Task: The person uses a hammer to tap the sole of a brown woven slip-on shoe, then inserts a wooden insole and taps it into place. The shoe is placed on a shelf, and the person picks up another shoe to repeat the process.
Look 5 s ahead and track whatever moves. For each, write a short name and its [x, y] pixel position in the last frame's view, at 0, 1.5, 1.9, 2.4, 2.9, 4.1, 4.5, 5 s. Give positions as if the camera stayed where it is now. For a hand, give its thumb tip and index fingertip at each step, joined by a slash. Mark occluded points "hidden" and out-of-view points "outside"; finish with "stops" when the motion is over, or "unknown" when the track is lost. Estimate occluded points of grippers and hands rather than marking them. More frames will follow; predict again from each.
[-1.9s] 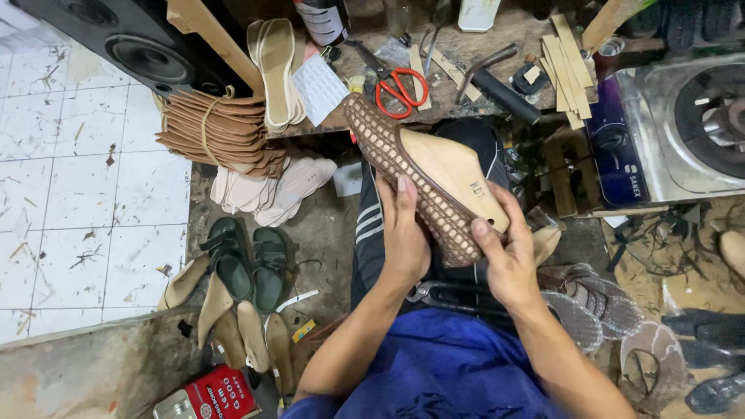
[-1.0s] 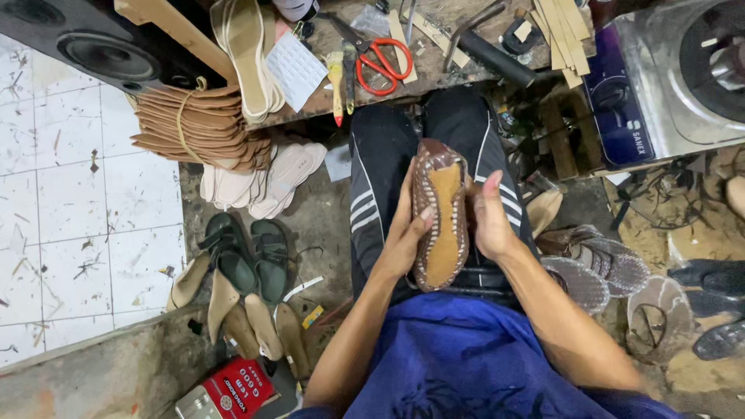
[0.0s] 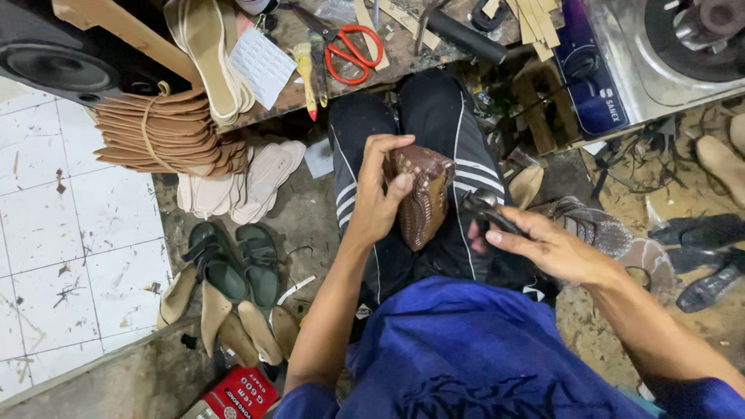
brown woven shoe on wooden last: [420, 194] [384, 121] [374, 118] [416, 108] [416, 107] [413, 80] [407, 58] [405, 67]
metal pincers: [498, 220] [502, 85] [440, 11] [466, 161] [415, 188] [442, 267] stops
black-handled cobbler's hammer: [459, 31] [459, 31] [459, 31] [459, 31] [459, 31] [459, 31] [471, 6] [641, 119]
left hand: [414, 173]/[409, 140] [399, 128]/[379, 95] [366, 102]/[349, 76] [371, 162]/[363, 127] [374, 169]/[374, 134] [380, 119]/[354, 86] [379, 100]/[337, 66] [376, 107]/[338, 78]
right hand: [489, 241]/[478, 235] [477, 69]/[485, 87] outside/[423, 1] [458, 175]/[447, 177] [403, 200]/[410, 195] outside outside [530, 80]/[516, 38]

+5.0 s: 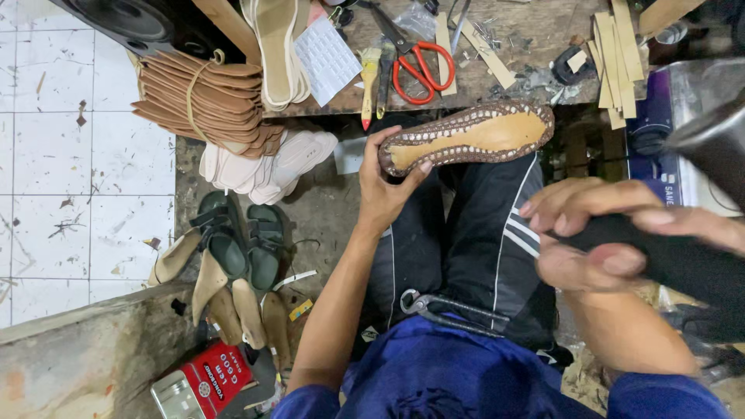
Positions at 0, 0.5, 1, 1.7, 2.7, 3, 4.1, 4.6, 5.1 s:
brown woven shoe on wooden last: [466, 137] [464, 138] [459, 145] [451, 145] [469, 182] [488, 174] [461, 207] [456, 190] [451, 195]
black-handled cobbler's hammer: [675, 239] [466, 178] [485, 181] [598, 98] [539, 81] stops
left hand: [429, 165]/[400, 130] [417, 166]/[390, 131] [418, 170]/[392, 135] [414, 175]/[382, 133] [409, 175]/[416, 161] [412, 192]/[414, 132] [495, 218]/[495, 163] [493, 206]/[491, 148] [490, 208]/[487, 155]
right hand: [596, 251]/[590, 194] [444, 196]/[456, 184] [471, 197]/[478, 182] [571, 112]/[574, 124] [514, 201]/[501, 158] [499, 206]/[531, 157] [533, 160]/[500, 161] [523, 157]/[499, 150] [519, 166]/[495, 151]

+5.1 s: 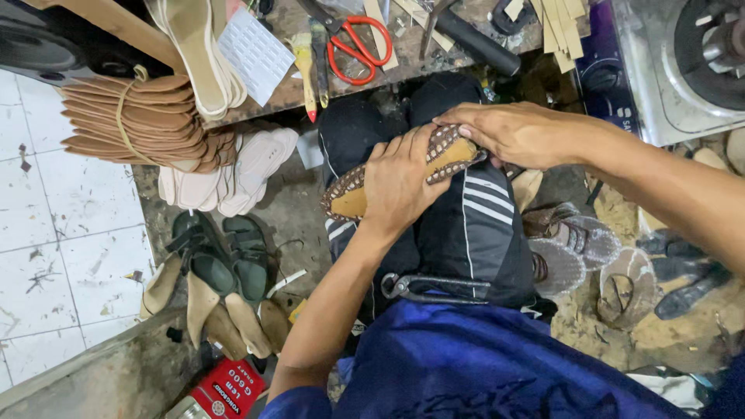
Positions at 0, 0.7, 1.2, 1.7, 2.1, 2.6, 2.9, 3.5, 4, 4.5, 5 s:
brown woven shoe on wooden last: [404, 172] [402, 175] [395, 169] [390, 163] [392, 165] [393, 172] [393, 168] [395, 170] [393, 172] [420, 177] [414, 181]
black-handled cobbler's hammer: [469, 37] [469, 37] [469, 37] [467, 16] [484, 157] [539, 170] [541, 161] [541, 162] [472, 184] [540, 181] [466, 13]
left hand: [446, 178]/[430, 126] [445, 181]/[429, 127] [440, 170]/[416, 122] [435, 155]/[403, 112] [438, 161]/[407, 113] [435, 165]/[405, 120] [436, 164]/[406, 122] [439, 168]/[410, 124] [438, 169]/[405, 124] [462, 171]/[460, 117] [407, 152]/[377, 101]
right hand: [462, 131]/[440, 119] [452, 137]/[441, 128] [434, 105]/[428, 106] [454, 30]/[473, 15] [485, 166]/[494, 140] [489, 184]/[502, 169] [495, 174]/[501, 155] [500, 174]/[509, 156] [466, 202]/[480, 185] [523, 184]/[522, 187] [462, 28]/[480, 7]

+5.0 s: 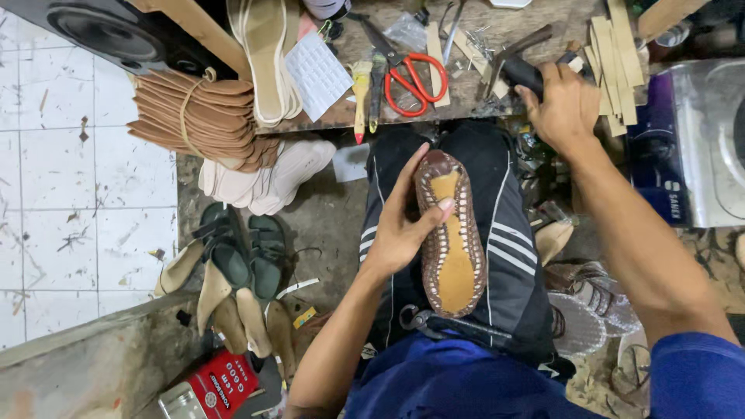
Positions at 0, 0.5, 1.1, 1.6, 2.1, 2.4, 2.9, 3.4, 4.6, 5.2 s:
brown woven shoe on wooden last: [449, 233] [426, 196] [461, 191] [459, 187] [438, 199] [399, 249] [431, 271] [420, 267] [431, 289] [434, 289]
black-handled cobbler's hammer: [524, 73] [532, 94] stops
left hand: [448, 205]/[426, 150] [413, 191]/[374, 157] [367, 166]/[398, 154] [365, 161]/[397, 152] [332, 191]/[362, 161] [329, 186]/[376, 214] [381, 214]/[417, 238] [391, 266]/[405, 242] [408, 319]/[428, 289] [414, 323]/[432, 292]
right hand: [518, 88]/[539, 72] [439, 248]/[444, 162] [445, 219]/[421, 161] [442, 220]/[418, 160] [431, 226]/[419, 172] [393, 273]/[418, 219] [413, 299]/[446, 255] [429, 265]/[439, 244] [420, 315]/[409, 312] [427, 317]/[418, 315]

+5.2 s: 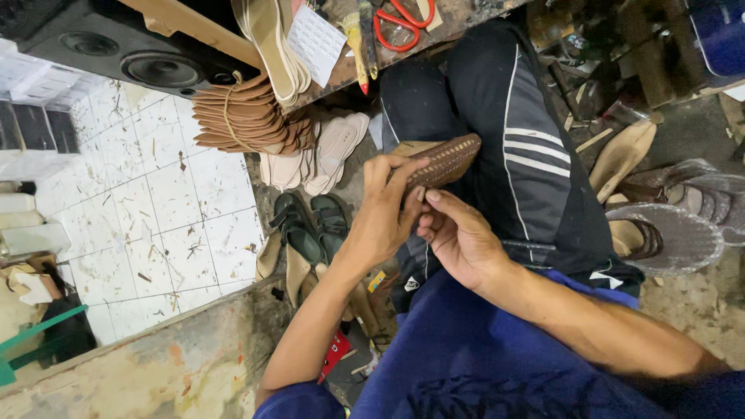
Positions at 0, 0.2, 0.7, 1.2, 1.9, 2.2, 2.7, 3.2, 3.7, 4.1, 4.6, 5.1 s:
brown woven shoe on wooden last: [433, 163] [434, 163] [434, 164] [436, 164] [419, 90] [430, 46] [426, 50] [420, 56] [426, 55] [422, 52] [429, 54] [442, 55]
black-handled cobbler's hammer: outside outside outside outside outside outside outside [447, 81] [430, 76] [444, 76] [445, 80] [468, 76]
left hand: [417, 195]/[424, 159] [419, 196]/[425, 161] [421, 198]/[425, 163] [426, 197]/[426, 164] [348, 112]/[351, 87] [402, 81]/[365, 50] [407, 82]/[367, 61] [406, 86]/[364, 67] [408, 90]/[367, 70] [403, 87]/[362, 67] [406, 86]/[364, 67] [413, 90]/[373, 68]
right hand: [438, 196]/[429, 196] [437, 196]/[431, 199] [437, 196]/[434, 199] [439, 194]/[431, 199] outside outside [446, 12]/outside [425, 104]/[426, 92] [408, 103]/[407, 80] [416, 97]/[423, 74] [434, 107]/[440, 88] [456, 102]/[459, 84]

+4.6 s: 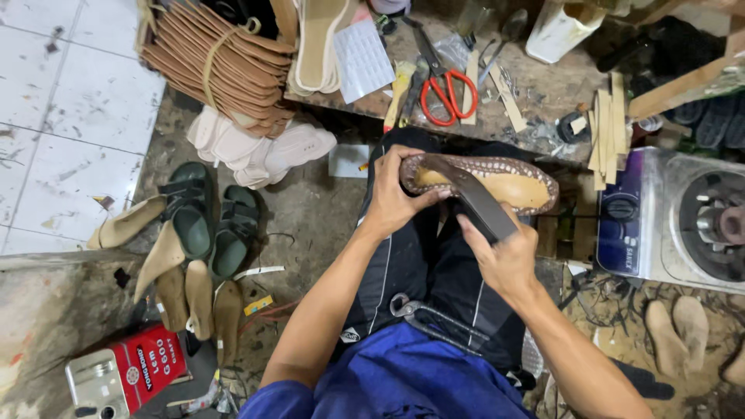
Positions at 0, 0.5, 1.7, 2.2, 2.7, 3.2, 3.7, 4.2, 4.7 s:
brown woven shoe on wooden last: [480, 184] [484, 188] [466, 204] [460, 208] [456, 209] [457, 214] [495, 220] [467, 219] [499, 146]
black-handled cobbler's hammer: [480, 209] [499, 219] [607, 302] [536, 240] [565, 273] [534, 264] [584, 288] [598, 228] [539, 111]
left hand: [445, 192]/[420, 154] [446, 197]/[424, 158] [491, 217]/[490, 173] [483, 223]/[486, 175] [480, 225]/[482, 177] [487, 234]/[490, 174] [508, 240]/[531, 198] [493, 214]/[507, 156] [489, 181]/[501, 81]
right hand: [460, 223]/[472, 212] [480, 231]/[486, 218] [557, 281]/[572, 265] [521, 251]/[533, 253] [530, 267]/[540, 253] [511, 274]/[521, 266] [557, 287]/[553, 291] [581, 231]/[568, 239] [529, 127]/[552, 120]

